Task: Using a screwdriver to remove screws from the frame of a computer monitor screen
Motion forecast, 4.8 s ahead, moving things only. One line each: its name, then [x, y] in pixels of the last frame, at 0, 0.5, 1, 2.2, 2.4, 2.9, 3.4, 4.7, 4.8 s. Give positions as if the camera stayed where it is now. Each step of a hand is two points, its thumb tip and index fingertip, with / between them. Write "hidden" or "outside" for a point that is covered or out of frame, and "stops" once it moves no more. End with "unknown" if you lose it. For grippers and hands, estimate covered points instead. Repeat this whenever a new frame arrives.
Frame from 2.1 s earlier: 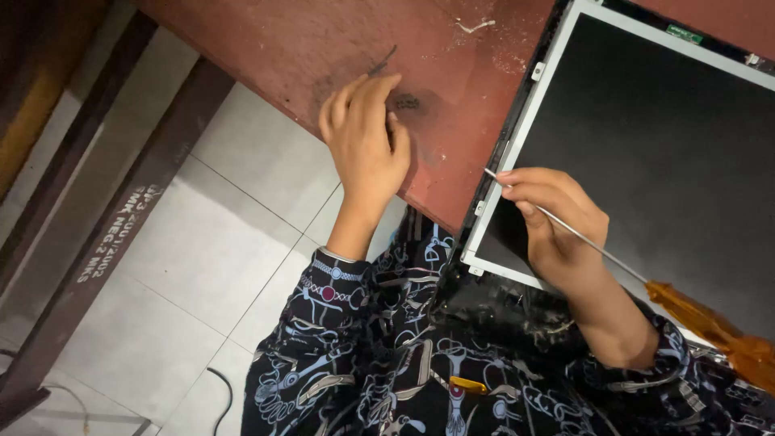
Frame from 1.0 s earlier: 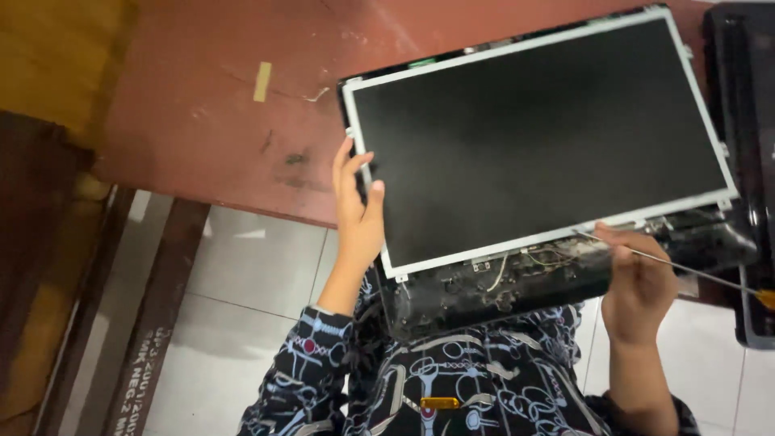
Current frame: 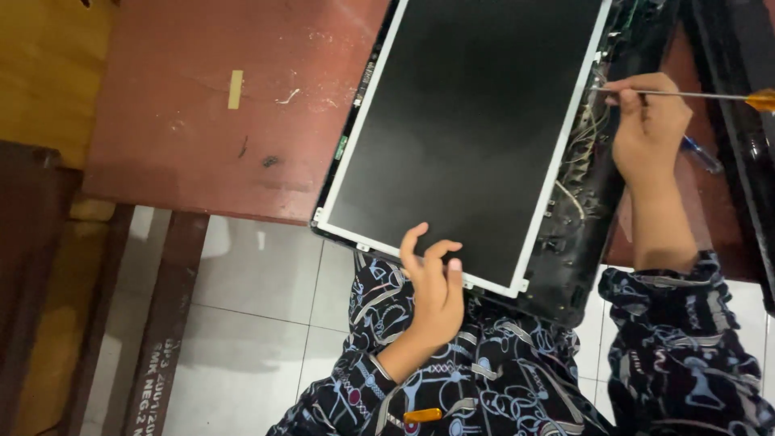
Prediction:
screwdriver with amber handle: [736, 97] [599, 133] [454, 186] [402, 205] [384, 207] [392, 208] [410, 208] stops
monitor screen with silver frame: [484, 133] [487, 136] [471, 158] stops
left hand: [452, 261]/[458, 246] [442, 281]/[441, 252] [356, 247]/[341, 230] [375, 228]/[387, 200] [373, 221]/[350, 219] [379, 227]/[354, 208] [376, 230]/[385, 223] [379, 231]/[380, 212] [374, 230]/[381, 219]
right hand: [628, 84]/[610, 89] [477, 164]/[469, 173] [389, 224]/[391, 234] [414, 225]/[392, 222] [405, 224]/[384, 222] [397, 225]/[382, 227] [397, 220]/[387, 225] [385, 226]/[383, 226] [389, 226]/[381, 227]

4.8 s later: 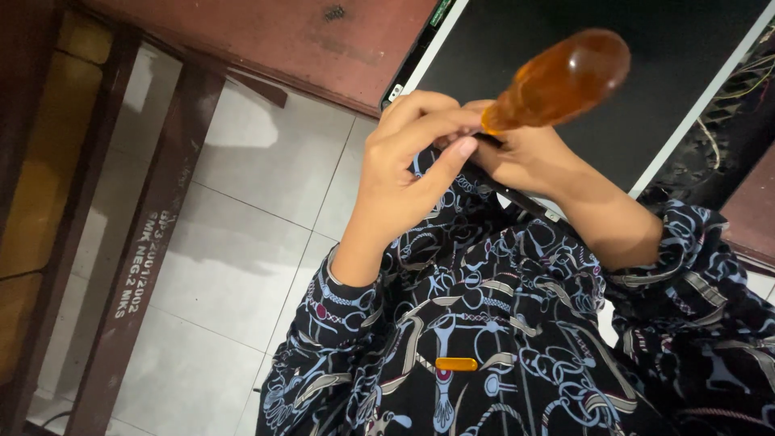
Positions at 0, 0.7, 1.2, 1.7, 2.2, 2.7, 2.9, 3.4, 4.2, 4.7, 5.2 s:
screwdriver with amber handle: [500, 116] [491, 124] [492, 133] [514, 116] [537, 124] [551, 96] [557, 95] [548, 121] [570, 128] [589, 111] [598, 151]
left hand: [467, 136]/[480, 122] [468, 140]/[471, 136] [468, 143]/[468, 137] [461, 134]/[469, 132] [461, 140]/[462, 128] [438, 159]/[428, 148] [442, 158]/[427, 150] [437, 159]/[429, 154] [438, 159]/[430, 154] [438, 154]/[435, 152] [441, 154]/[438, 150]
right hand: [458, 141]/[446, 142] [463, 154]/[458, 154] [458, 151]/[449, 156] [473, 143]/[474, 155] [465, 143]/[465, 154] [458, 133]/[444, 146] [462, 131]/[442, 143] [448, 152]/[440, 151] [449, 150]/[435, 131] [467, 150]/[448, 142] [472, 150]/[448, 152]

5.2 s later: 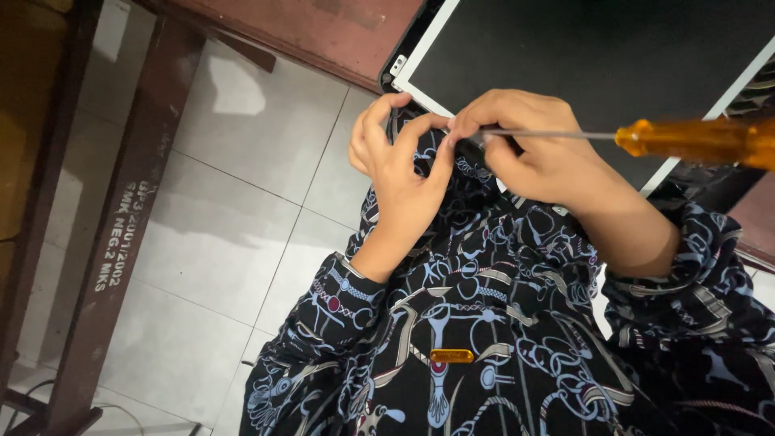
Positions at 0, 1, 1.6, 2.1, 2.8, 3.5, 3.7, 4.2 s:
screwdriver with amber handle: [632, 138] [720, 110] [674, 98] [662, 73] [665, 78] [669, 77] [667, 78] [662, 78]
tiny dark screw: [448, 132] [316, 29] outside hidden hidden hidden hidden hidden
left hand: [453, 133]/[450, 128] [308, 36]/[309, 28] outside outside outside outside outside outside
right hand: [490, 131]/[464, 132] [512, 66]/[514, 105] [504, 96]/[496, 127] [501, 95]/[495, 126] [504, 96]/[497, 128] [506, 96]/[495, 128] [502, 98]/[495, 131] [490, 108]/[481, 115]

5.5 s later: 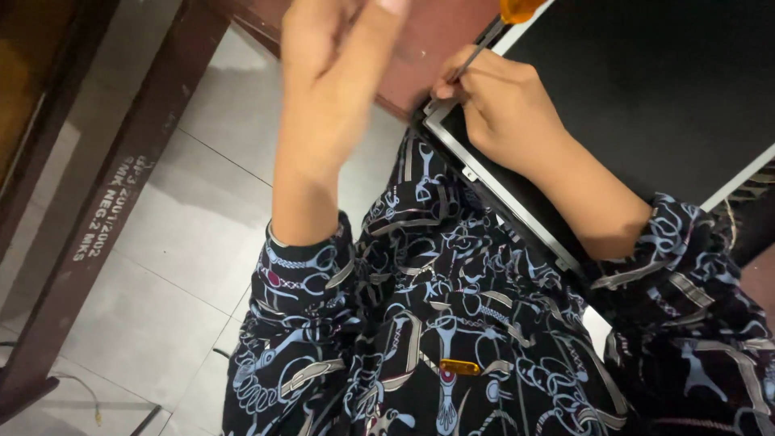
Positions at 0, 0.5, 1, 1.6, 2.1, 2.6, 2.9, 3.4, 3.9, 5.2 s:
screwdriver with amber handle: [509, 15] [473, 10] [442, 6] outside [483, 12] [471, 30] [450, 22] [467, 31] [465, 35] [473, 38]
left hand: outside/[394, 16] outside/[491, 31] unknown
right hand: [481, 84]/[464, 102] [472, 88]/[466, 87] [453, 84]/[453, 93] [459, 88]/[443, 78] [452, 81]/[454, 90] [448, 81]/[450, 89] [432, 87]/[435, 72] [453, 84]/[445, 88] [453, 85]/[442, 88] [463, 89]/[455, 95]

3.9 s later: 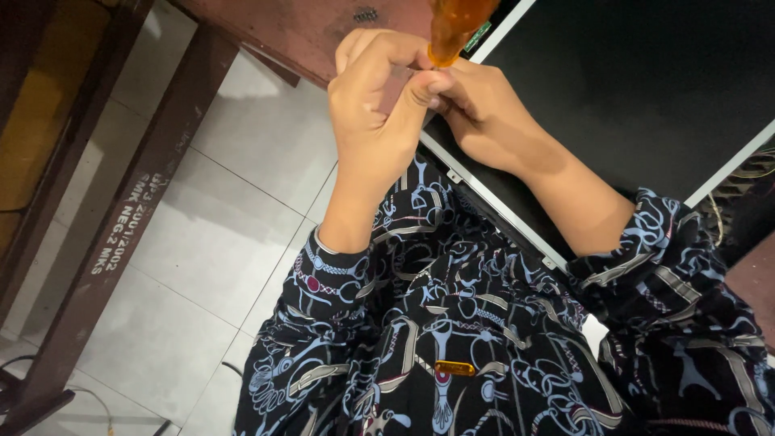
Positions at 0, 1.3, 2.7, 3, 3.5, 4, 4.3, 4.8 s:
screwdriver with amber handle: [444, 51] [453, 54] [442, 49] [446, 50] [449, 50] [448, 47] [442, 58] [427, 73]
left hand: [440, 70]/[432, 75] [451, 81]/[430, 86] [447, 86]/[423, 95] [448, 91]/[423, 95] [449, 91]/[423, 96] [450, 91]/[421, 100] [446, 96]/[419, 106] [434, 87]/[428, 66]
right hand: [441, 97]/[430, 100] [450, 101]/[443, 106] [437, 106]/[431, 113] [439, 106]/[443, 116] [431, 103]/[432, 106] [434, 108]/[426, 110] [431, 110]/[425, 108] [427, 104]/[419, 101]

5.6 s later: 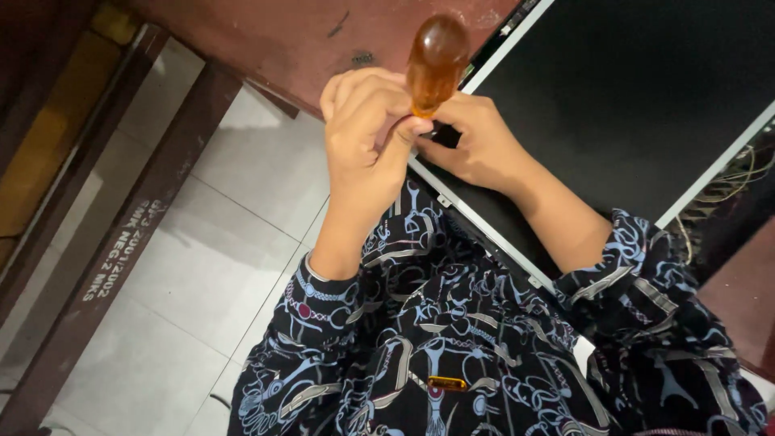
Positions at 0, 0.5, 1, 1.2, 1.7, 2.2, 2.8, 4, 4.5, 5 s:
screwdriver with amber handle: [426, 104] [427, 109] [430, 109] [430, 109] [433, 108] [439, 121] [437, 114] [437, 104] [431, 128] [431, 112]
left hand: [427, 116]/[420, 121] [436, 121]/[414, 127] [436, 122]/[418, 123] [435, 121]/[417, 123] [441, 125]/[416, 124] [441, 133]/[418, 129] [441, 130]/[416, 127] [433, 125]/[418, 122] [439, 136]/[423, 124] [439, 130]/[413, 128]
right hand: [409, 136]/[403, 123] [405, 140]/[400, 129] [404, 142]/[420, 144] [404, 134]/[425, 143] [408, 139]/[409, 125] [420, 138]/[416, 126] [414, 129]/[420, 131] [414, 143]/[412, 132] [421, 130]/[425, 140] [413, 128]/[420, 138]

